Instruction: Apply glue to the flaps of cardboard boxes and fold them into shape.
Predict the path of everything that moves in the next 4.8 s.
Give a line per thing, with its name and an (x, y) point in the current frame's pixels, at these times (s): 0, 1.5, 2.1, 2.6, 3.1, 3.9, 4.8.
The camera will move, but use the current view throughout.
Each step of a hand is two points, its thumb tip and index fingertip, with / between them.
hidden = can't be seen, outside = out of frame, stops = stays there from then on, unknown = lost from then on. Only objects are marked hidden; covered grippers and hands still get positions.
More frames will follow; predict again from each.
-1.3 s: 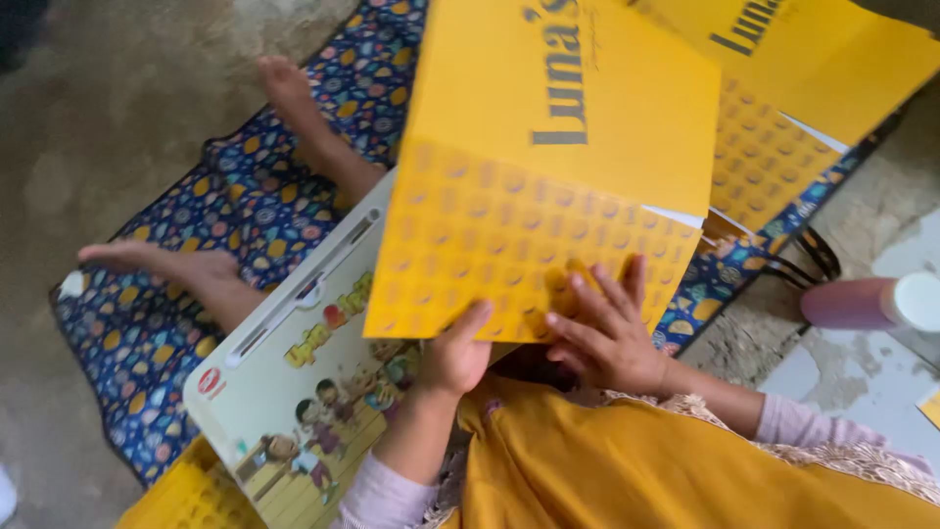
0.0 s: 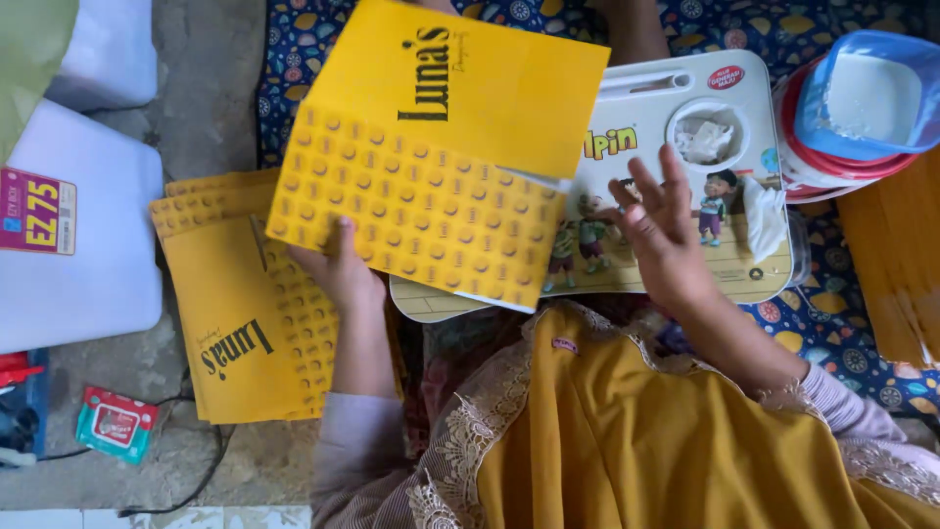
yellow Luna's cardboard box: (438, 150) (512, 162) (504, 169) (502, 182) (494, 179) (489, 184) (500, 181)
cotton-tipped glue applicator stick: hidden hidden (805, 285) (797, 278) (918, 109) (873, 108) (879, 106)
left hand: (351, 201)/(289, 212) (364, 150)/(346, 124) (392, 193)/(368, 170) (400, 206)/(387, 175) (405, 218)/(390, 188) (398, 204)/(383, 173) (406, 217)/(403, 192)
right hand: (631, 211)/(672, 151) (624, 246)/(629, 218) (796, 289)/(807, 278) (815, 292)/(806, 291) outside (913, 112)/(910, 110) (905, 130)/(911, 120)

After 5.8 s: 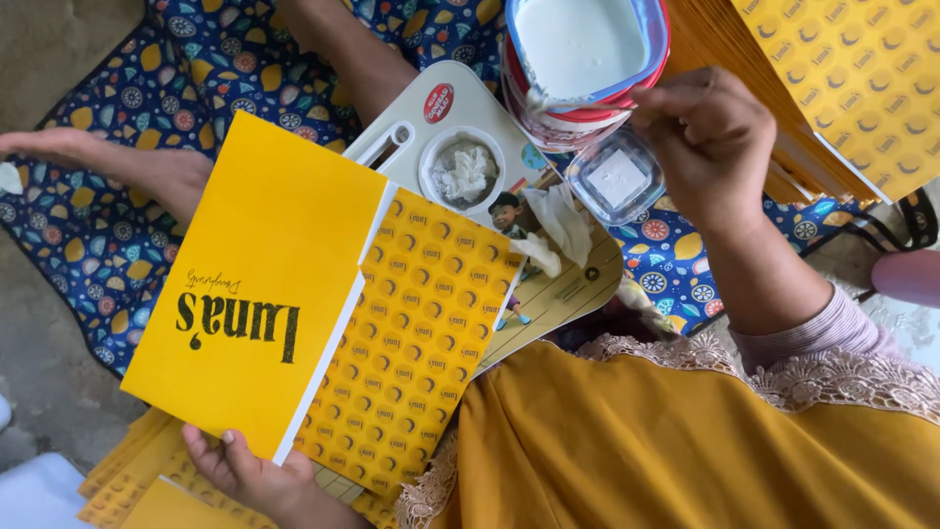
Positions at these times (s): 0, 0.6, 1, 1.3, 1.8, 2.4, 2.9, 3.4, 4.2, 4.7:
yellow Luna's cardboard box: (329, 309) (324, 308) (322, 303) (310, 307) (293, 348) (290, 338) (285, 339) (255, 365) (262, 347) (277, 341)
cotton-tipped glue applicator stick: (585, 106) (541, 130) (532, 159) (502, 204) (404, 334) (384, 301) (394, 290) (401, 297) (404, 291) (378, 272)
left hand: (230, 435)/(191, 427) (230, 436)/(187, 427) (231, 436)/(182, 432) (230, 425)/(173, 431) (237, 441)/(174, 465) (230, 453)/(210, 441) (229, 447)/(201, 449) (307, 471)/(229, 489) (246, 465)/(199, 470) (263, 425)/(206, 440)
right hand: (635, 108)/(650, 134) (591, 127)/(592, 125) (582, 163)/(570, 146) (544, 232)/(514, 213) (436, 341)/(404, 326) (412, 318)/(399, 325) (408, 293)/(409, 298) (421, 299)/(431, 314) (425, 288)/(434, 302) (412, 273)/(403, 267)

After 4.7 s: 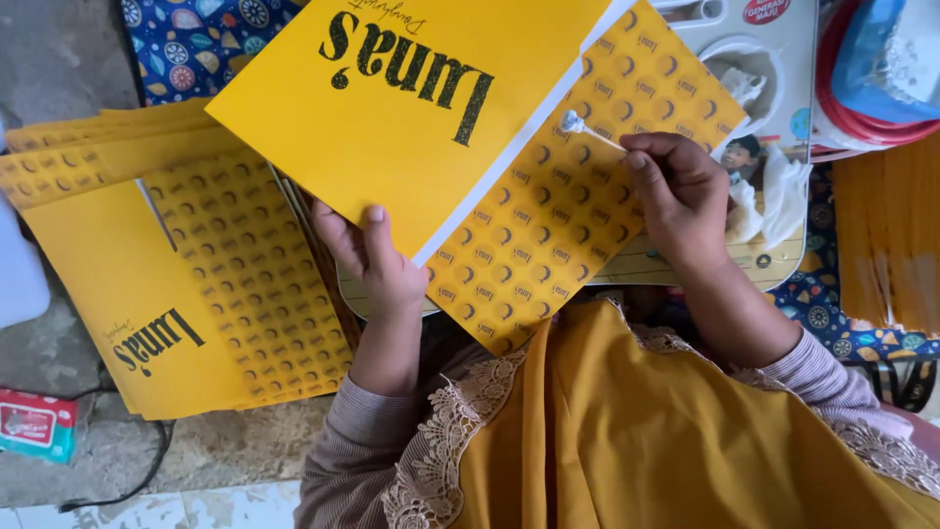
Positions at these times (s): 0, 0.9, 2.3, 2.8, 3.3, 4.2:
cotton-tipped glue applicator stick: (596, 135) (573, 121) (566, 133) (553, 171) (528, 185) (572, 154)
left hand: (398, 199)/(328, 173) (388, 203)/(316, 174) (389, 212)/(313, 189) (381, 213)/(327, 181) (377, 209)/(331, 181) (348, 213)/(347, 185)
right hand: (633, 158)/(628, 146) (616, 137)/(607, 133) (612, 144)/(604, 150) (591, 178)/(598, 193) (571, 193)/(562, 197) (621, 170)/(609, 167)

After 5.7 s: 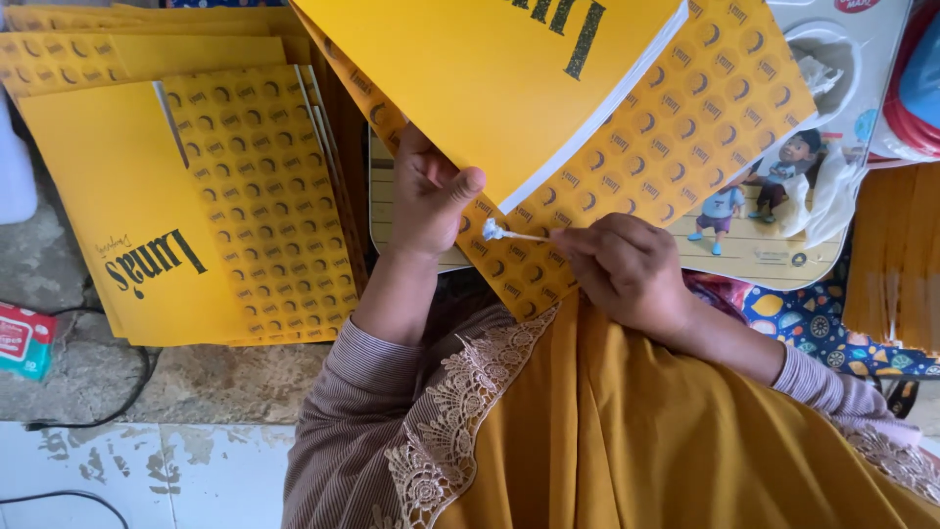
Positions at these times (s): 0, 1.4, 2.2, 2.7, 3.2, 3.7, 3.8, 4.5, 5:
cotton-tipped glue applicator stick: (520, 235) (537, 212) (551, 195) (630, 111) (620, 121) (640, 94) (643, 92) (664, 71) (692, 51)
left hand: (486, 168)/(462, 122) (470, 167)/(445, 121) (464, 161)/(434, 112) (458, 164)/(423, 104) (451, 166)/(417, 109) (438, 170)/(407, 103) (436, 171)/(407, 104) (427, 181)/(402, 116) (429, 181)/(403, 116)
right hand: (570, 239)/(571, 244) (591, 219)/(588, 224) (602, 209)/(607, 215) (680, 138)/(669, 136) (670, 140)/(660, 134) (686, 118)/(680, 116) (686, 116)/(683, 111) (699, 98)/(697, 87) (721, 83)/(717, 74)

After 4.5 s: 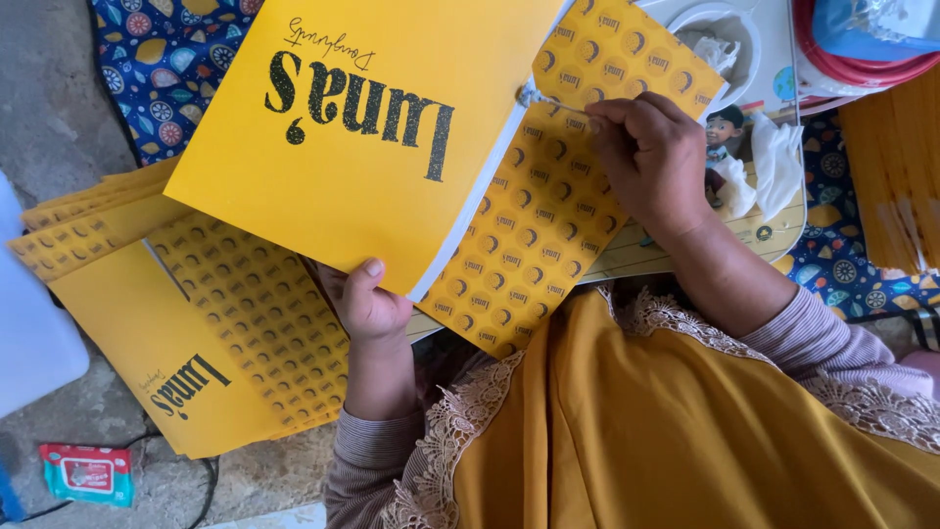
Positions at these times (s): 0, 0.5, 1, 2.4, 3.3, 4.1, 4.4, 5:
cotton-tipped glue applicator stick: (555, 104) (576, 78) (562, 110) (516, 185) (467, 305) (474, 268) (460, 290) (473, 276)
left hand: (376, 264)/(333, 218) (376, 265)/(332, 220) (377, 258)/(327, 212) (378, 250)/(327, 210) (344, 254)/(326, 220) (412, 228)/(389, 223) stops
right hand: (598, 118)/(591, 109) (614, 98)/(607, 91) (608, 125)/(597, 119) (569, 193)/(558, 194) (517, 296)/(503, 293) (522, 271)/(515, 267) (504, 285)/(495, 284) (523, 274)/(514, 273)

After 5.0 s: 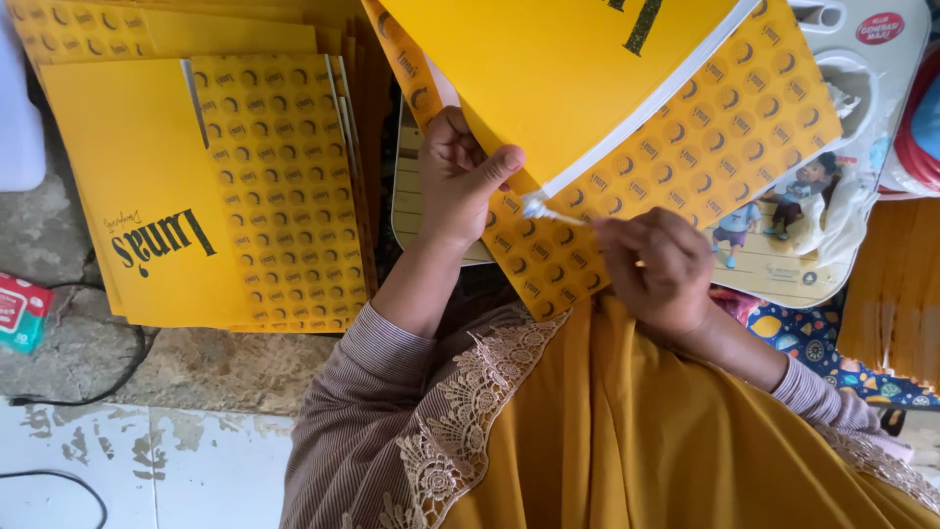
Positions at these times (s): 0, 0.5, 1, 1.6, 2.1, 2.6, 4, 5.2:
yellow Luna's cardboard box: (586, 68) (589, 68) (588, 72) (592, 69) (591, 78) (587, 82) (569, 54) (570, 79)
cotton-tipped glue applicator stick: (560, 216) (547, 218) (577, 213) (572, 211) (556, 216) (627, 155) outside (842, 240)
left hand: (520, 149)/(486, 138) (517, 150)/(483, 139) (517, 151)/(483, 139) (513, 152)/(480, 138) (481, 162)/(473, 123) (460, 170)/(450, 108) (426, 156)/(436, 87) (447, 160)/(449, 98)
right hand: (611, 229)/(605, 224) (595, 229)/(590, 228) (630, 229)/(617, 224) (628, 222)/(617, 218) (610, 228)/(600, 222) (678, 178)/(665, 176) outside (840, 272)/(838, 264)

